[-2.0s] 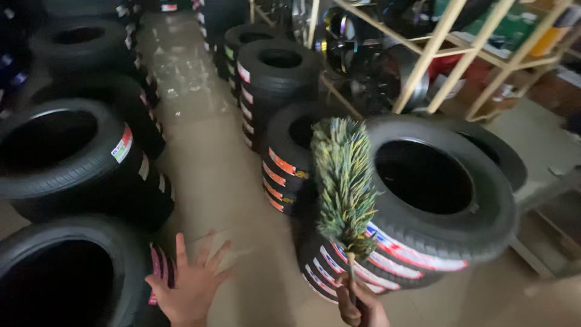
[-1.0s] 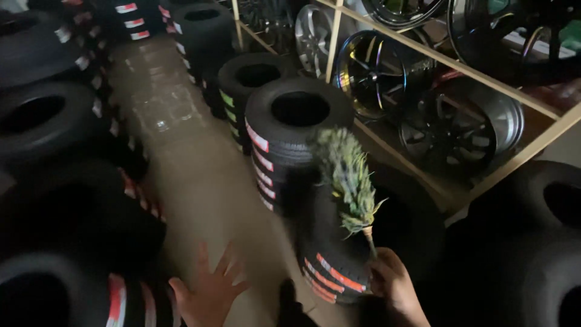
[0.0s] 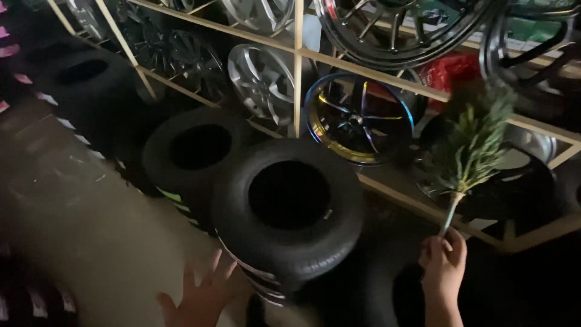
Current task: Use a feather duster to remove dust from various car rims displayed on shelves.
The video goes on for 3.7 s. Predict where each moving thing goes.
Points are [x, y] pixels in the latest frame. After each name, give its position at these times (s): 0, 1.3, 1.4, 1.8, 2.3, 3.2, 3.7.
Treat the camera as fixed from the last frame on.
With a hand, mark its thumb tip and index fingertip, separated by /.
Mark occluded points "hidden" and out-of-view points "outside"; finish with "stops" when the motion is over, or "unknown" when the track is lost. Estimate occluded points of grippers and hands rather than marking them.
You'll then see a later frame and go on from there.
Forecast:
green feather duster: [467, 159] outside outside outside [472, 84] outside outside
left hand: [155, 288]/[190, 259] [213, 165]/[243, 156] [226, 169]/[256, 163] [248, 174]/[277, 170] [259, 174]/[289, 171] [287, 176]/[313, 178] [297, 182]/[322, 186]
right hand: [436, 238]/[442, 228] outside [567, 162]/[580, 144] outside [518, 156]/[520, 144] [559, 158]/[572, 139] [571, 139]/outside

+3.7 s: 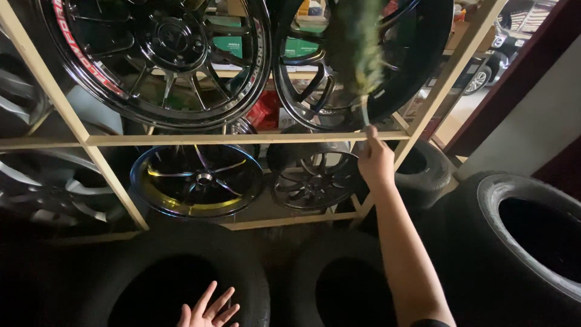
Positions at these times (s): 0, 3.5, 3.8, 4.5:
green feather duster: [360, 56] [337, 96] [402, 86] [313, 118]
right hand: [368, 148]/[370, 126] [369, 157]/[369, 146] [384, 145]/[383, 140] [356, 181]/[355, 167]

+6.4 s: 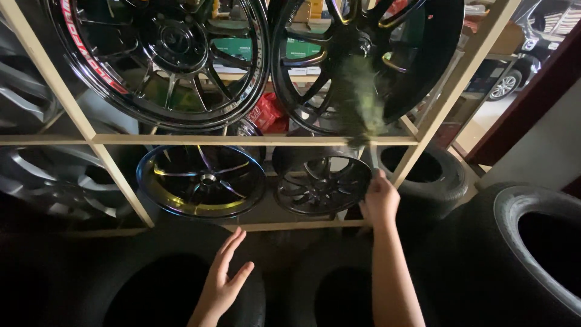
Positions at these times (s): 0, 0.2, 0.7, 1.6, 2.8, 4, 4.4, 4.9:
green feather duster: [363, 107] [410, 105] [341, 127] [423, 74] [313, 72] [408, 38] outside outside
left hand: [252, 263]/[242, 233] [254, 265]/[245, 234] [255, 268]/[247, 236] [232, 278]/[224, 247] [165, 287]/[170, 255] [168, 278]/[174, 251] [157, 280]/[156, 255] [159, 284]/[161, 255]
right hand: [374, 179]/[374, 172] [391, 172]/[394, 163] [371, 191]/[371, 176] [404, 153]/[404, 148] [347, 147]/[348, 137] [382, 123]/[382, 115] [402, 60]/[409, 27] [383, 70]/[383, 49]

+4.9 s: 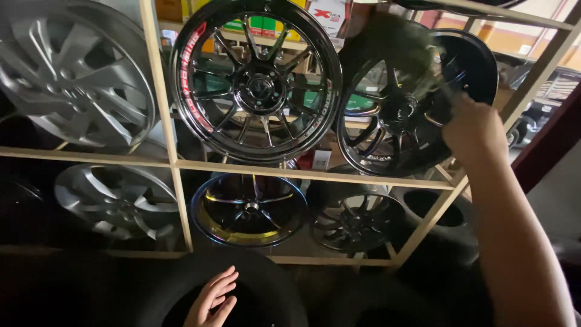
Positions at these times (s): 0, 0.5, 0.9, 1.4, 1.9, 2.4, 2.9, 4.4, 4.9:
green feather duster: [410, 59] [432, 50] [342, 78] [231, 152] [219, 118] [220, 96] [280, 81] [296, 165] [314, 179]
left hand: [233, 298]/[233, 271] [224, 301]/[222, 280] [212, 310]/[213, 285] [181, 321]/[184, 300] [134, 323]/[136, 286] outside/[130, 301] [130, 326]/[142, 301] [203, 312]/[204, 286] [223, 307]/[224, 284]
right hand: [453, 124]/[451, 108] [439, 125]/[445, 111] [386, 161]/[386, 143] [296, 192]/[288, 173] [278, 179]/[277, 160] [274, 162]/[273, 149] [290, 159]/[293, 150] [355, 213]/[351, 198] [356, 251]/[353, 239]

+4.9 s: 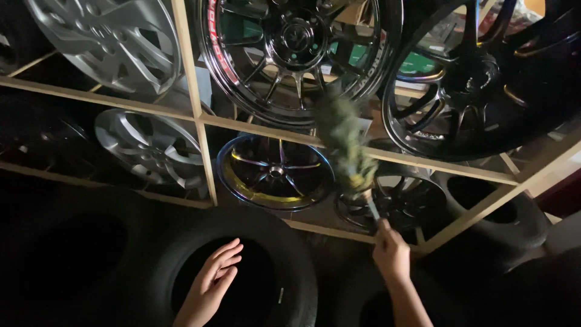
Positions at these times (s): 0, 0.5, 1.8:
green feather duster: [347, 150] [321, 179] [277, 183]
left hand: [234, 267]/[237, 245] [252, 278]/[256, 255] [238, 275]/[238, 249]
right hand: [381, 234]/[380, 221] [359, 240]/[356, 226] [328, 206]/[323, 198]

